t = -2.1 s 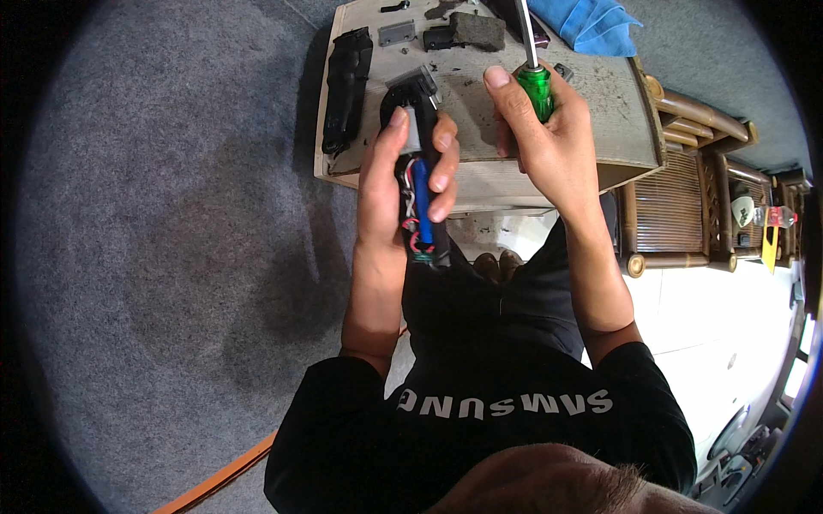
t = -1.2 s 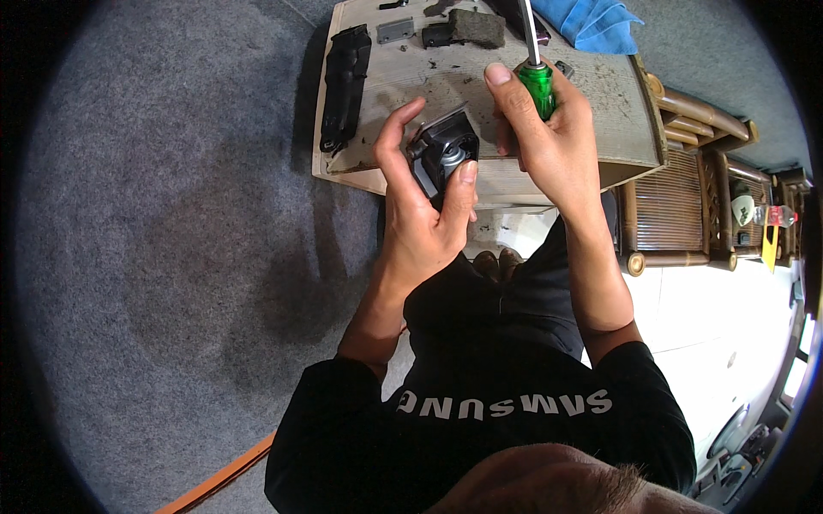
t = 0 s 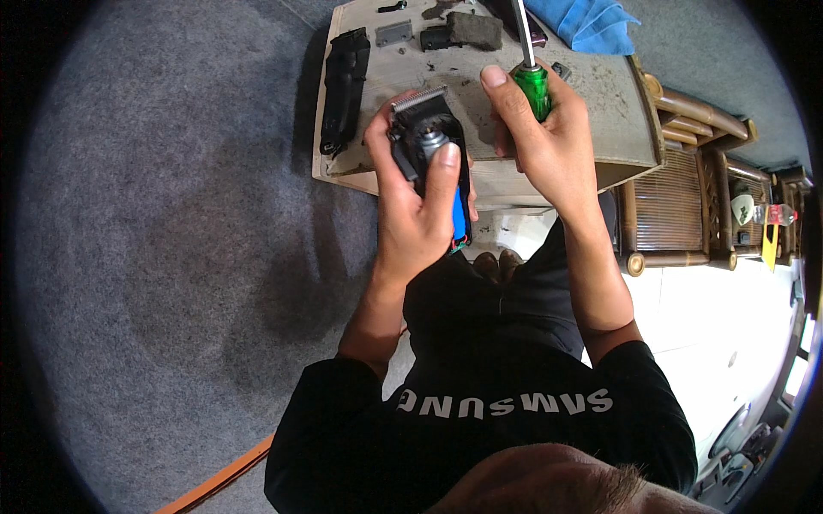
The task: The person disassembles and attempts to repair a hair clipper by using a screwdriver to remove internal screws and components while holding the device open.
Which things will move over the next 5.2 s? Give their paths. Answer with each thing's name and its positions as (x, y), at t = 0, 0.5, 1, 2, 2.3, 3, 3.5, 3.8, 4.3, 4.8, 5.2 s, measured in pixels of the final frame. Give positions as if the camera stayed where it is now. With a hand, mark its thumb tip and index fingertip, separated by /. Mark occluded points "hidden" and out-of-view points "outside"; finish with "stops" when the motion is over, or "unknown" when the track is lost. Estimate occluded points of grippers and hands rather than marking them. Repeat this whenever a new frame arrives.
opened black hair clipper with blue battery: (435, 161) (381, 138) (385, 142) (396, 129) (405, 125) (416, 103) (396, 82) (396, 81) (394, 83) (395, 81) (397, 127)
green-handled screwdriver: (530, 75) (529, 74) (529, 74) (530, 74) (518, 74) (461, 106) (405, 118) (398, 122) (398, 127) (405, 125) (549, 57)
left hand: (454, 150)/(415, 103) (348, 84)/(405, 57) (351, 86)/(408, 58) (356, 71)/(400, 72) (378, 62)/(399, 64) (381, 63)/(384, 53) (378, 64)/(379, 53) (379, 66)/(376, 56) (375, 65)/(376, 55) (374, 64)/(369, 58) (368, 70)/(402, 77)

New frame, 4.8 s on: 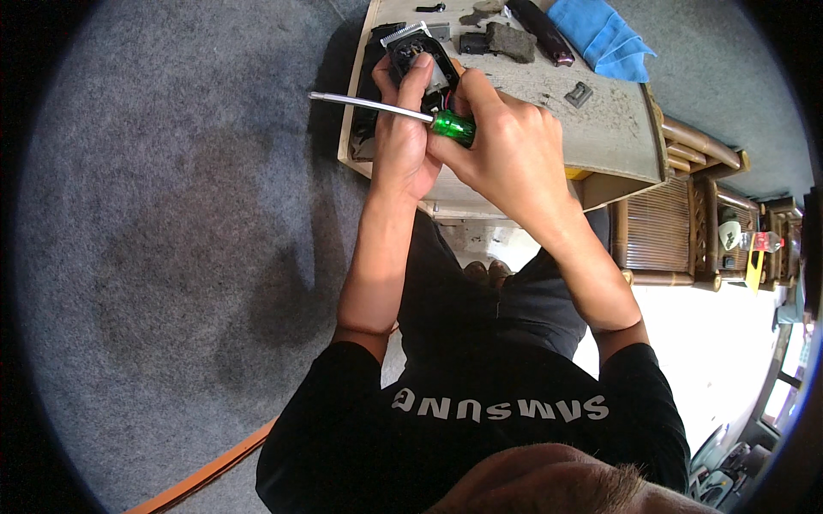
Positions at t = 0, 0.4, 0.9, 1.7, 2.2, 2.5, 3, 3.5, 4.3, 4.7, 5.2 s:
opened black hair clipper with blue battery: (436, 80) (433, 123) (420, 122) (424, 122) (425, 124) (426, 124) (422, 122) (429, 117) (430, 116) (422, 120) (423, 117)
green-handled screwdriver: (440, 122) (580, 79) (573, 75) (573, 74) (573, 74) (573, 75) (572, 71) (544, 44) outside outside outside
dirty grey sponge block: (512, 41) (512, 41) (512, 41) (512, 41) (512, 41) (512, 41) (512, 41) (503, 40) (494, 27) stops
left hand: (420, 60)/(410, 54) (414, 65)/(443, 77) (397, 61)/(426, 86) (402, 63)/(441, 85) (407, 66)/(437, 39) (408, 65)/(438, 40) (405, 62)/(420, 41) (412, 60)/(413, 43) (415, 62)/(414, 48) (404, 67)/(405, 47) (405, 73)/(395, 48)
right hand: (439, 131)/(473, 112) (533, 69)/(558, 95) (542, 70)/(556, 99) (541, 72)/(553, 96) (542, 73)/(552, 99) (541, 73)/(552, 100) (542, 69)/(556, 98) (526, 53)/(535, 40) (527, 9)/outside outside outside/(562, 1)

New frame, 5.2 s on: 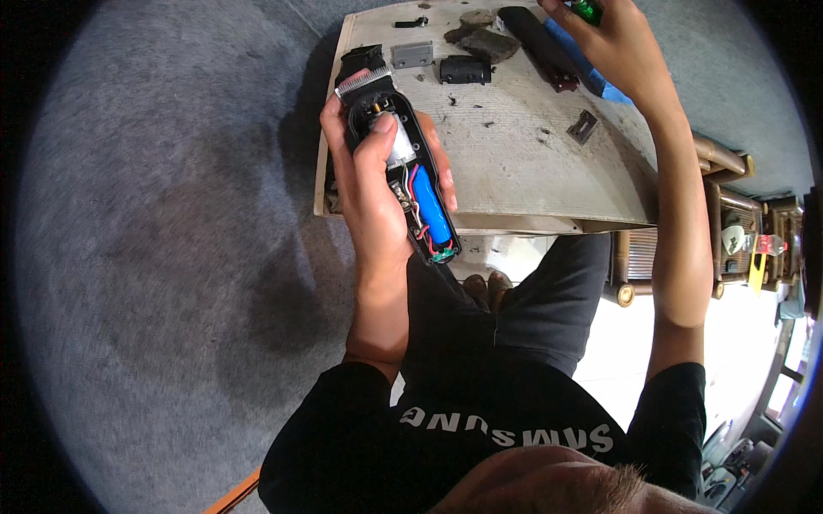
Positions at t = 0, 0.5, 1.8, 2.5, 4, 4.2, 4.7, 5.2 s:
opened black hair clipper with blue battery: (405, 167) (410, 167) (416, 164) (418, 172) (428, 172) stops
green-handled screwdriver: (583, 8) (539, 45) hidden (520, 65) (555, 39) (541, 44) (577, 7) (550, 23)
long dark maroon clipper casing: (539, 48) (539, 48) (539, 48) (539, 48) (539, 48) (533, 39) outside (542, 62)
left hand: (381, 119)/(371, 80) (387, 121)/(378, 75) (403, 122)/(384, 75) (403, 128)/(390, 80) (415, 125)/(410, 76) (413, 124)/(408, 73) (410, 123)/(403, 74) (417, 130)/(408, 77)
right hand: (554, 5)/(567, 9) (523, 60)/(526, 35) outside (494, 70)/(489, 44) (530, 51)/(559, 44) (527, 61)/(556, 50) (559, 12)/(574, 10) (526, 36)/(544, 26)

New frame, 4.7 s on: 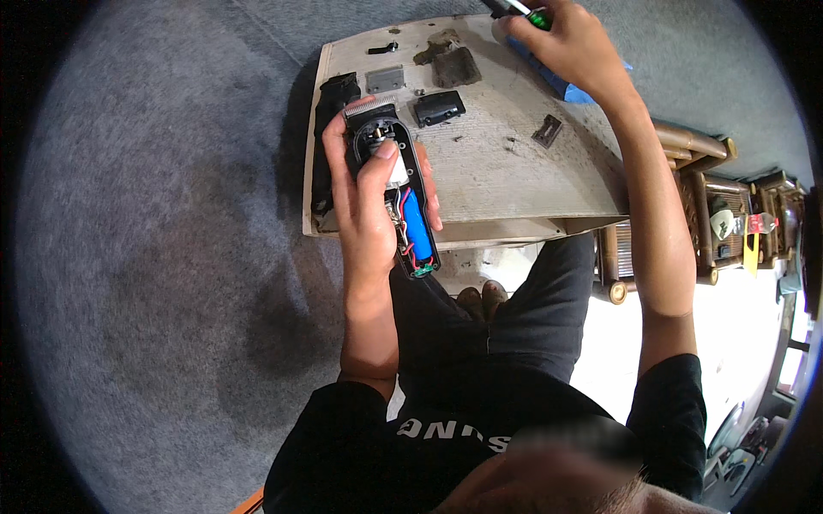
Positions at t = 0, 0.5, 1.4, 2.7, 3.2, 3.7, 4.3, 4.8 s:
opened black hair clipper with blue battery: (400, 188) (401, 192) (426, 179) (407, 168) (406, 174) stops
green-handled screwdriver: (535, 17) (510, 36) (486, 73) (522, 84) (525, 123) (527, 129) (528, 134) (528, 136)
long dark maroon clipper casing: (504, 10) (496, 75) (460, 52) stops
small black plastic motor cover: (438, 108) (438, 108) hidden (459, 69) (473, 91) (474, 103) (477, 107) (475, 109)
left hand: (382, 145)/(374, 100) (388, 150)/(378, 102) (444, 158)/(435, 104) (394, 117)/(383, 97) (393, 122)/(387, 98) (394, 126)/(390, 102) stops
right hand: (518, 24)/(534, 19) (488, 51)/(506, 39) (459, 94)/(460, 59) (480, 79)/(474, 99) (521, 84)/(459, 111) (520, 87)/(462, 133) (520, 92)/(473, 157) (516, 94)/(472, 153)

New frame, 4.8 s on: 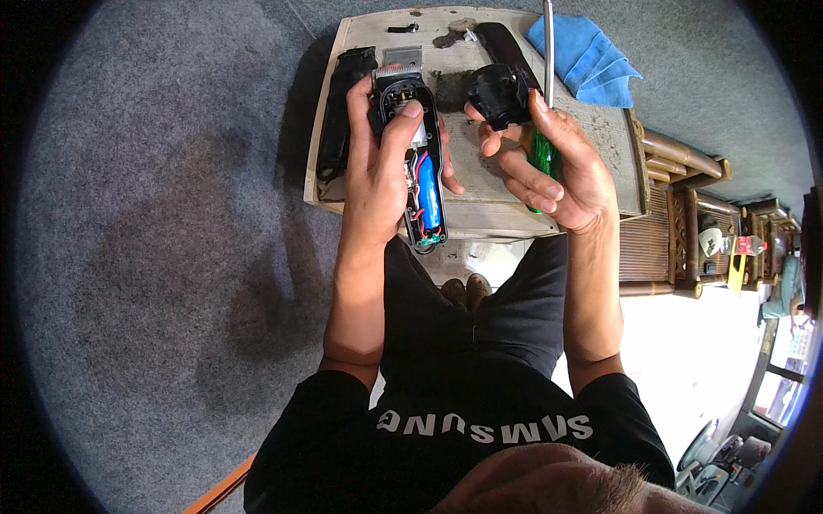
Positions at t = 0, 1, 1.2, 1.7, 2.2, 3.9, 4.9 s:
green-handled screwdriver: (545, 128) (488, 128) (482, 136) (484, 146) (483, 141) (477, 145) (478, 146)
small black plastic motor cover: (499, 95) (430, 101) (427, 105) (415, 118) (412, 121) (427, 126) (430, 131)
left hand: (414, 105)/(412, 80) (393, 124)/(391, 76) (389, 122)/(394, 72) (383, 121)/(393, 77) (378, 118)/(395, 82) (381, 119)/(410, 83) (389, 123)/(417, 89)
right hand: (537, 87)/(488, 139) (428, 128)/(463, 109) (423, 135)/(462, 109) (436, 145)/(456, 127) (433, 154)/(446, 116) (427, 172)/(435, 105) (428, 180)/(438, 108)

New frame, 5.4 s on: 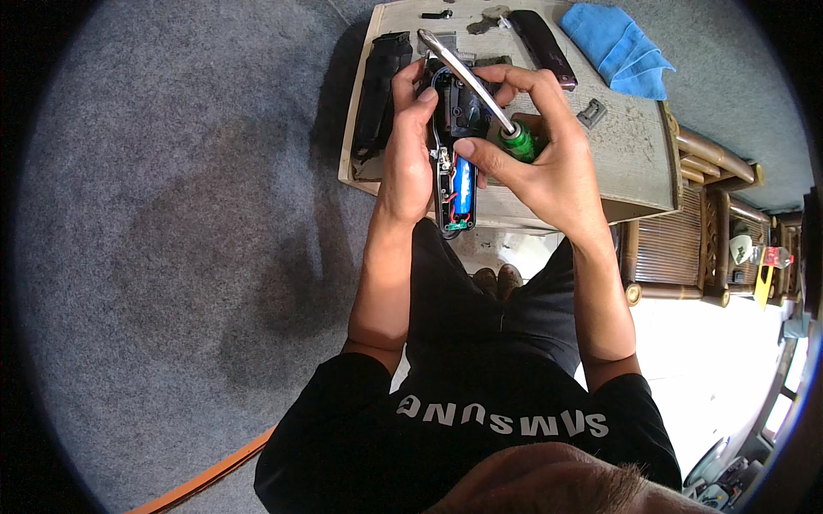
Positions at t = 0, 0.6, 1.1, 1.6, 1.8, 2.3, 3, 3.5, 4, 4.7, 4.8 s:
green-handled screwdriver: (513, 134) (545, 99) (541, 97) (558, 94) (550, 98) (535, 106) (527, 123) (527, 126) (515, 125) (510, 138) (510, 139)
small black plastic motor cover: (468, 109) (481, 109) (475, 108) (475, 92) (470, 99) (466, 100) (458, 105) (456, 101) (458, 101) (449, 102) (450, 101)
left hand: (419, 95)/(449, 63) (462, 104)/(444, 67) (449, 100)/(450, 70) (460, 93)/(453, 68) (464, 90)/(450, 68) (451, 90)/(446, 70) (438, 82)/(445, 73) (391, 83)/(452, 71) (395, 86)/(436, 64) (456, 97)/(433, 73) (458, 99)/(434, 73)
right hand: (468, 154)/(484, 82) (489, 110)/(497, 90) (497, 105)/(494, 93) (501, 98)/(510, 98) (493, 105)/(507, 116) (479, 129)/(484, 86) (473, 144)/(484, 90) (464, 146)/(489, 110) (456, 146)/(498, 114) (464, 151)/(491, 123) (466, 152)/(492, 123)

